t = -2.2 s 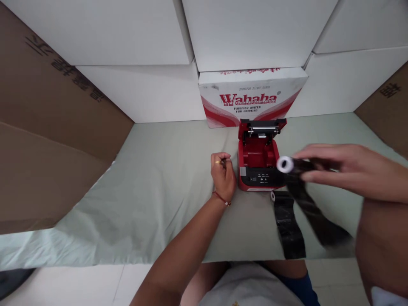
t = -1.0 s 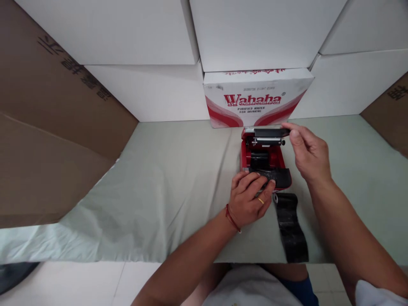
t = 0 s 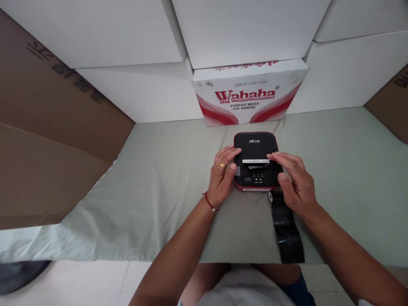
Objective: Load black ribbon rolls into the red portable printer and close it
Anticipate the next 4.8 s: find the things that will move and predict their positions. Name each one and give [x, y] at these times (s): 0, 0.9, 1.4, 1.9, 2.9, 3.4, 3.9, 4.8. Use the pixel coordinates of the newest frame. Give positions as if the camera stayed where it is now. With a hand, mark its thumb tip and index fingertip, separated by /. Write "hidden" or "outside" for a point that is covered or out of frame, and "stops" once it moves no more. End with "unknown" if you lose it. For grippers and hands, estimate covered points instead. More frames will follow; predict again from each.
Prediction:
black ribbon roll with white core: [254, 157] [254, 157] [254, 157] [254, 157] [254, 156] [323, 179] stops
black ribbon roll with white core: [280, 198] [280, 198] [280, 198] [280, 198] [280, 198] [280, 198] [285, 206] [254, 150]
left hand: [234, 164]/[240, 149] [233, 168]/[219, 143] [246, 264]/[251, 249] [235, 256]/[250, 230] [191, 242]/[199, 253] [194, 234]/[200, 229] [196, 233]/[200, 228] [262, 203]/[273, 180]
right hand: [279, 174]/[269, 156] [285, 189]/[271, 185] [232, 293]/[219, 268] [226, 279]/[231, 265] [260, 157]/[256, 153] [318, 179]/[316, 176] [291, 207]/[281, 198] [257, 146]/[252, 138]

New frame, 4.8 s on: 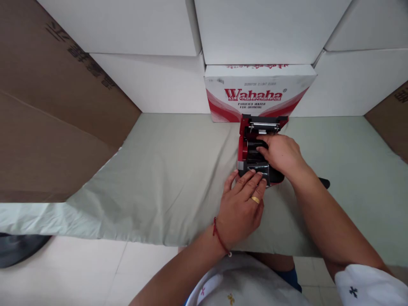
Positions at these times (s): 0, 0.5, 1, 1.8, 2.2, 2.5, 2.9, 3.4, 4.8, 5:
black ribbon roll with white core: [324, 184] [324, 184] [324, 184] [324, 184] [324, 184] [324, 184] [324, 184] [324, 184] hidden [308, 167]
black ribbon roll with white core: [256, 149] [255, 153] [255, 153] [255, 153] [255, 153] [255, 153] [255, 153] [256, 154] [272, 200] [272, 200]
left hand: [261, 197]/[272, 178] [264, 197]/[274, 180] [263, 200]/[274, 181] [243, 168]/[237, 141] [243, 170]/[233, 130] [242, 168]/[236, 133] [239, 159]/[235, 136] [241, 162]/[239, 135] [241, 162]/[242, 138] [241, 162]/[241, 138]
right hand: [259, 146]/[255, 138] [292, 123]/[284, 116] [277, 158]/[262, 155] [274, 174]/[263, 164] [270, 182]/[261, 177] [269, 183]/[261, 177] [268, 154]/[259, 158] [262, 154]/[258, 154] unknown

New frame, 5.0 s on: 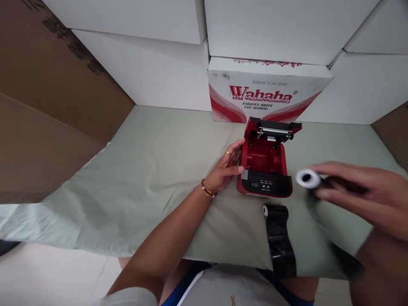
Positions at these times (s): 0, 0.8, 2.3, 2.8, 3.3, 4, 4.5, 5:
black ribbon roll with white core: [322, 182] [261, 160] [261, 160] [261, 160] [261, 160] [261, 160] [260, 159] [266, 169]
left hand: [245, 170]/[246, 142] [245, 167]/[246, 141] [268, 193]/[279, 193] [257, 191]/[262, 163] [249, 175]/[239, 139] [248, 174]/[240, 137] [245, 171]/[239, 136] [230, 146]/[246, 142]
right hand: [297, 187]/[288, 171] [264, 187]/[254, 176] unknown

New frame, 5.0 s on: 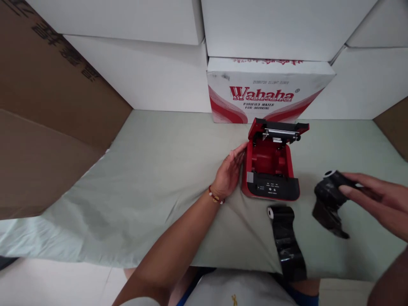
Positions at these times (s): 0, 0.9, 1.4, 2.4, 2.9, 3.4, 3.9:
black ribbon roll with white core: [273, 171] [318, 223] stops
black ribbon roll with white core: [280, 213] [305, 180] [267, 155] [266, 162] [266, 162] hidden hidden
left hand: [233, 149]/[249, 144] [243, 153]/[247, 147] [243, 154]/[246, 147] [270, 190]/[249, 151] [270, 191]/[249, 151] unknown

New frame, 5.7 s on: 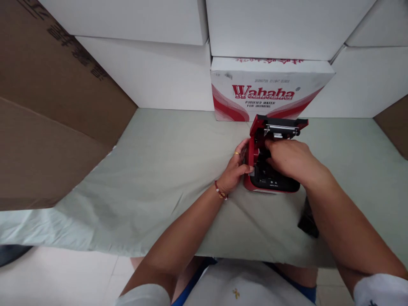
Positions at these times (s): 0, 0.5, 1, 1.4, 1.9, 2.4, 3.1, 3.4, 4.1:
black ribbon roll with white core: [309, 216] [309, 216] [309, 216] [309, 216] [322, 190] [309, 166] [267, 158] stops
black ribbon roll with white core: [265, 154] [269, 158] [320, 179] [274, 208] stops
left hand: [253, 169]/[249, 139] [253, 169]/[251, 141] [253, 170]/[252, 142] [254, 169]/[252, 142] [253, 169]/[252, 142] [251, 171]/[243, 144] [275, 194]/[281, 181] [276, 194]/[282, 183] [261, 186]/[264, 156]
right hand: [270, 156]/[266, 151] [274, 159]/[268, 149] [329, 175]/[298, 169] [284, 212]/[274, 201] [316, 190]/[313, 182] [300, 176]/[292, 161] [291, 141]/[283, 139] [313, 124]/[304, 114] [294, 172]/[281, 163]

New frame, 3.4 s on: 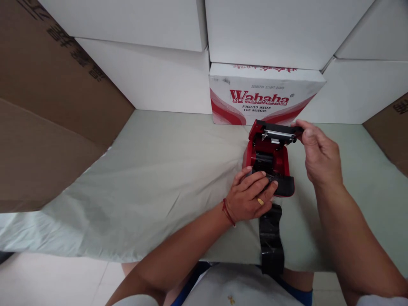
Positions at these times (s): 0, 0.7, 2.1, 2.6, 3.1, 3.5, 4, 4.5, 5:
black ribbon roll with white core: [265, 161] [265, 161] [265, 161] [262, 160] [334, 186] [313, 196] stops
black ribbon roll with white core: [271, 212] [271, 212] [271, 212] [271, 212] [271, 212] [271, 212] [274, 228] [269, 157] [264, 160]
left hand: [272, 196]/[277, 185] [257, 188]/[260, 159] [245, 160]/[243, 135] [236, 161]/[235, 162] [225, 149]/[220, 149] [230, 145]/[216, 157] [228, 148]/[218, 156] [259, 186]/[261, 178] [274, 197]/[281, 195]
right hand: [307, 128]/[298, 119] [289, 175]/[277, 166] [284, 171]/[273, 171] [268, 163]/[266, 160] [328, 193]/[323, 188] [293, 204]/[285, 198] [280, 231]/[267, 218] [269, 157]/[266, 150] [265, 156]/[258, 150]

